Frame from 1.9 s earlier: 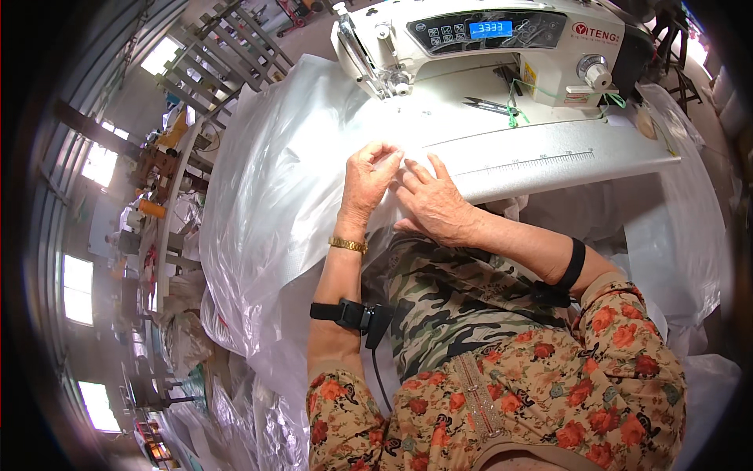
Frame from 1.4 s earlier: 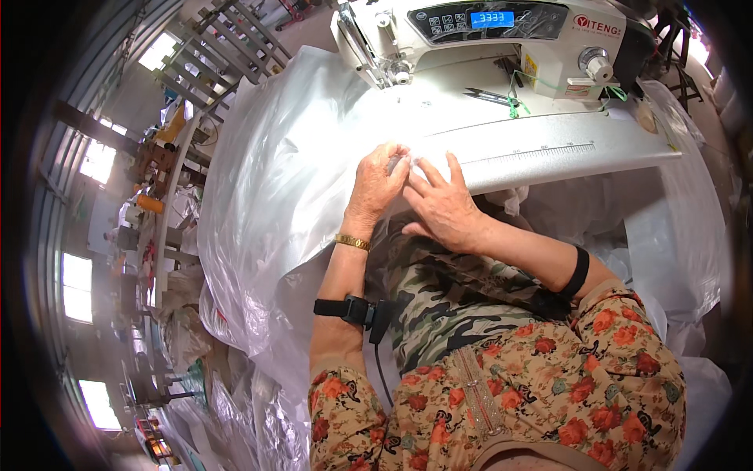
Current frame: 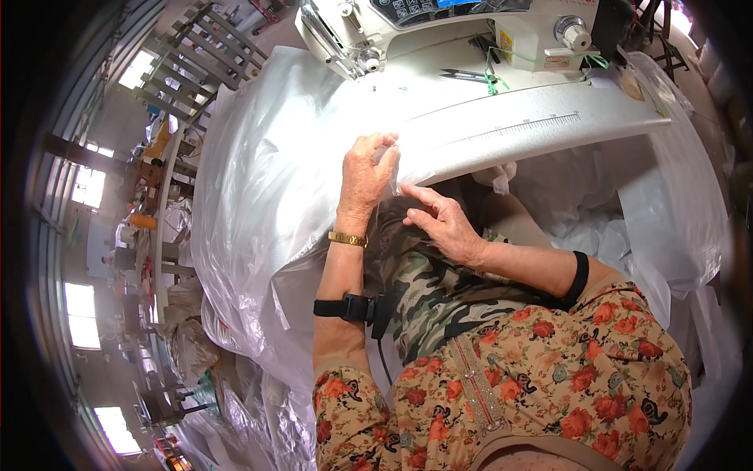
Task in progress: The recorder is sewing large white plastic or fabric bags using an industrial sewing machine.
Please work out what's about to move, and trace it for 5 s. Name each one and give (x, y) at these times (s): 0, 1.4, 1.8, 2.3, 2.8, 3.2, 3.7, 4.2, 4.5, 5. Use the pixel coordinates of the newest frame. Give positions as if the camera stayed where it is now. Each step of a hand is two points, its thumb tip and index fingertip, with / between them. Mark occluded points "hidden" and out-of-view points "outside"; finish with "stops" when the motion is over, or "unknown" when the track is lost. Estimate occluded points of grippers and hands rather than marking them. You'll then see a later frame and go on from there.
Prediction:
large translucent plastic bag: (277, 183) (271, 193) (269, 195) (270, 176) (254, 187) (249, 195) (248, 194) (252, 196) (246, 201) (251, 194)
black thread snips: (467, 77) (467, 77) (467, 77) (467, 77) (467, 77) (467, 77) (467, 77) (461, 80) (457, 87) (389, 119)
left hand: (393, 147)/(391, 144) (403, 176)/(404, 162) (404, 175)/(406, 156) (399, 189)/(406, 167) (394, 162)/(396, 143) (385, 143)/(381, 131) (359, 119)/(355, 114) (341, 109)/(336, 108) (327, 125)/(324, 122) (332, 140)/(329, 128)
right hand: (411, 211)/(401, 186) (425, 185)/(422, 170) (427, 187)/(429, 174) (406, 157)/(405, 142) (402, 145)/(400, 133) (405, 137)/(396, 125) (402, 138)/(395, 123) (461, 95)/(471, 76) (471, 101)/(475, 86) (403, 120)/(404, 117)

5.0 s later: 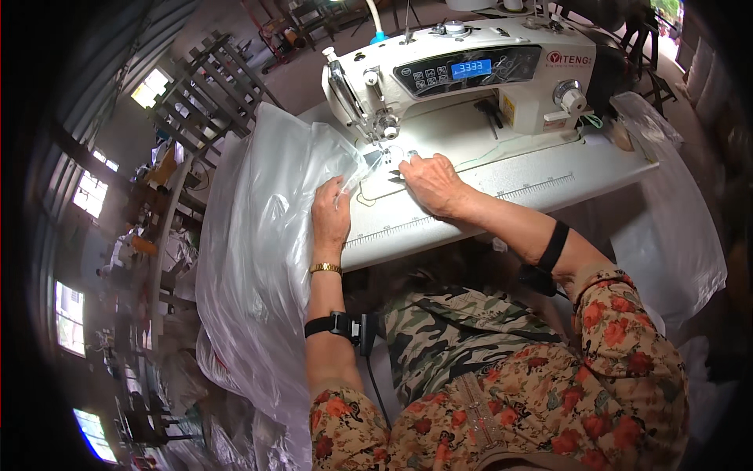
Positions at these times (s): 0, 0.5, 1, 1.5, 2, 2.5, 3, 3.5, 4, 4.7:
large translucent plastic bag: (265, 235) (263, 234) (245, 259) (240, 285) (312, 282) (331, 295) (384, 270) (379, 275) (394, 267) (394, 267)
black thread snips: (400, 175) (388, 153) (446, 151) (461, 148) stops
white woven fabric sheet: hidden hidden hidden hidden hidden hidden (631, 328) (623, 338) (656, 298) (516, 261)
left hand: (345, 191)/(342, 180) (346, 191)/(344, 188) (339, 186)/(337, 181) (430, 218)/(427, 213) (258, 268)/(240, 271) (252, 366)/(252, 370) (323, 246)/(317, 231) (329, 238)/(321, 230) (409, 244)/(404, 207) (411, 241)/(401, 225)
right hand: (411, 177)/(412, 174) (395, 170)/(393, 164) (440, 163)/(441, 132) (371, 264)/(365, 263) (511, 246)/(491, 245) (457, 244)/(444, 248) (455, 218)/(447, 231) (638, 317)/(646, 315) (699, 249)/(676, 249) (626, 169)/(602, 176)

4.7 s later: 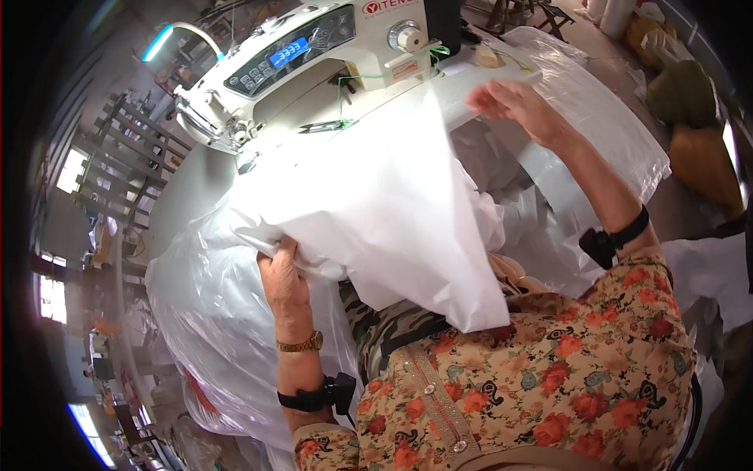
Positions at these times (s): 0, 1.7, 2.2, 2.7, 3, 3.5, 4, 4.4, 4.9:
large translucent plastic bag: (218, 312) (218, 312) (218, 312) (218, 312) (242, 238) (251, 347) (236, 356) (198, 307) (197, 305)
white woven fabric sheet: (382, 212) hidden hidden hidden hidden (210, 376) (231, 359) (218, 363) (221, 355)
right hand: (490, 82)/(473, 100) (289, 119)/(286, 127) (326, 327)/(305, 320) (231, 251)/(215, 285) (231, 293)/(229, 311) (245, 190)/(262, 185) (258, 199)/(270, 188) (263, 231)/(273, 219) (297, 169)/(301, 161)

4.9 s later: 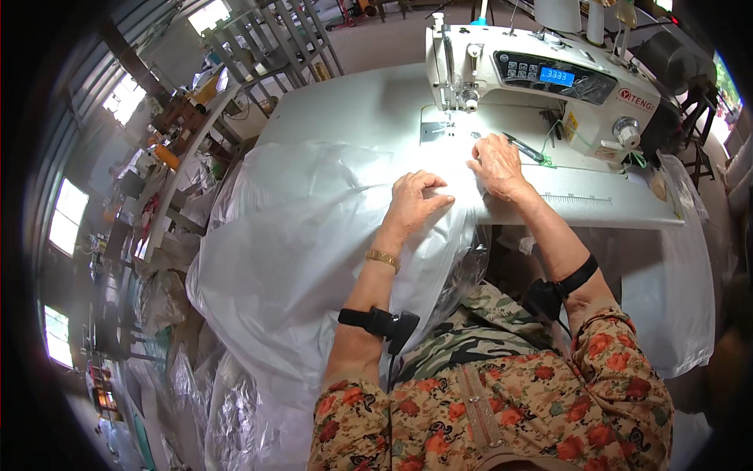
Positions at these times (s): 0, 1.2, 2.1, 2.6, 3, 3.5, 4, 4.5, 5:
large translucent plastic bag: (300, 206) (311, 266) (331, 285) (453, 360) (473, 327) (443, 261) (339, 243) (345, 228) (322, 209)
white woven fabric sheet: (324, 271) (327, 317) (358, 311) (379, 283) (384, 268) (382, 282) (358, 294) (358, 285) (348, 271)
left hand: (448, 200)/(442, 187) (455, 208)/(443, 201) (432, 188)/(412, 185) (459, 116)/(439, 120) (442, 89)/(433, 104) (479, 126)/(452, 144) (479, 135)/(469, 159) (480, 141)/(471, 154) (485, 129)/(476, 142)
right hand: (471, 161)/(477, 157) (457, 210)/(457, 172) (462, 184)/(463, 153) (430, 233)/(421, 243) (467, 251)/(459, 166) (478, 170)/(467, 177) (470, 202)/(478, 148) (480, 168)/(468, 169) (471, 174)/(469, 173)

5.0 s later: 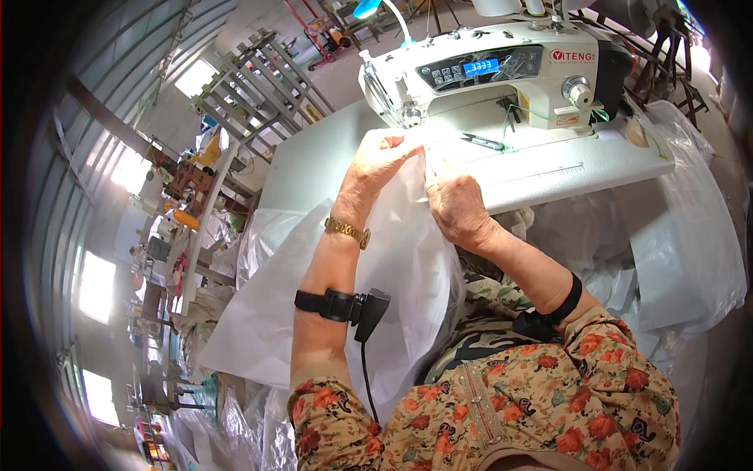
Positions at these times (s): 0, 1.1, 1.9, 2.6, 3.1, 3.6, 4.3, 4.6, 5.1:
large translucent plastic bag: (282, 241) (282, 227) (271, 230) (286, 211) (292, 206) stops
white woven fabric sheet: (335, 288) (328, 282) (322, 269) (324, 256) (327, 253) stops
left hand: (424, 138)/(422, 152) (419, 159)/(416, 160) (425, 185)/(416, 167) (422, 176)/(416, 165) (426, 177)/(420, 164) (422, 169)/(416, 162) (423, 178)/(420, 168) (419, 175)/(417, 165) (405, 167)/(406, 156)
right hand: (427, 182)/(428, 181) (433, 165)/(429, 162) (425, 166)/(426, 161) (425, 161)/(430, 159) (422, 159)/(431, 161) (426, 156)/(431, 157) (420, 127)/(419, 125) (417, 127)/(415, 123) (422, 145)/(423, 134)

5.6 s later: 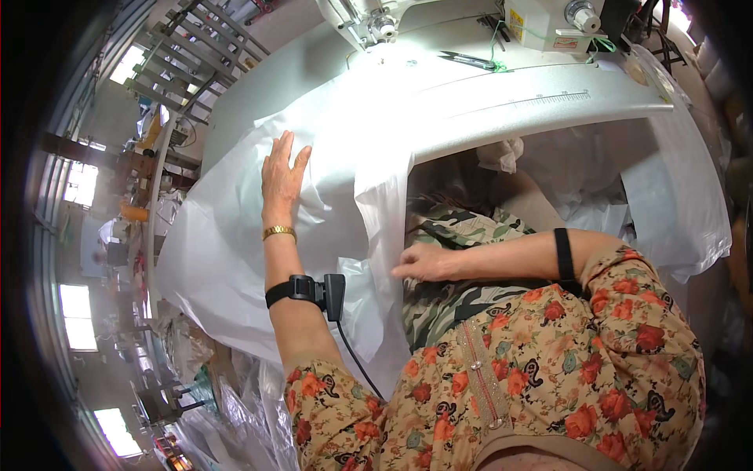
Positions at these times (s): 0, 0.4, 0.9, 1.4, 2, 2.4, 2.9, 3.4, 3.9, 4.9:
large translucent plastic bag: (241, 271) (257, 284) (257, 284) (257, 284) (280, 320) (286, 325) (290, 322) (262, 304) (277, 316) (276, 291)
white woven fabric sheet: (300, 218) (310, 216) (336, 220) (352, 230) (358, 274) (359, 267) (371, 257) (373, 275) (362, 285) (334, 218)
left hand: (309, 148)/(290, 135) (311, 142)/(293, 126) (305, 143)/(295, 131) (329, 180)/(329, 184) (364, 306)/(366, 307) (448, 307)/(448, 301) (428, 301)/(431, 301) (333, 305)/(333, 298) (394, 307)/(399, 312) (396, 313)/(396, 312)
right hand: (394, 273)/(402, 273) (409, 270)/(410, 263) (483, 326)/(488, 317) (509, 258)/(512, 257) (476, 321)/(479, 308) (474, 362)/(478, 350) (469, 376)/(467, 367) (517, 314)/(516, 305) (489, 354)/(488, 345) (415, 161)/(413, 152)

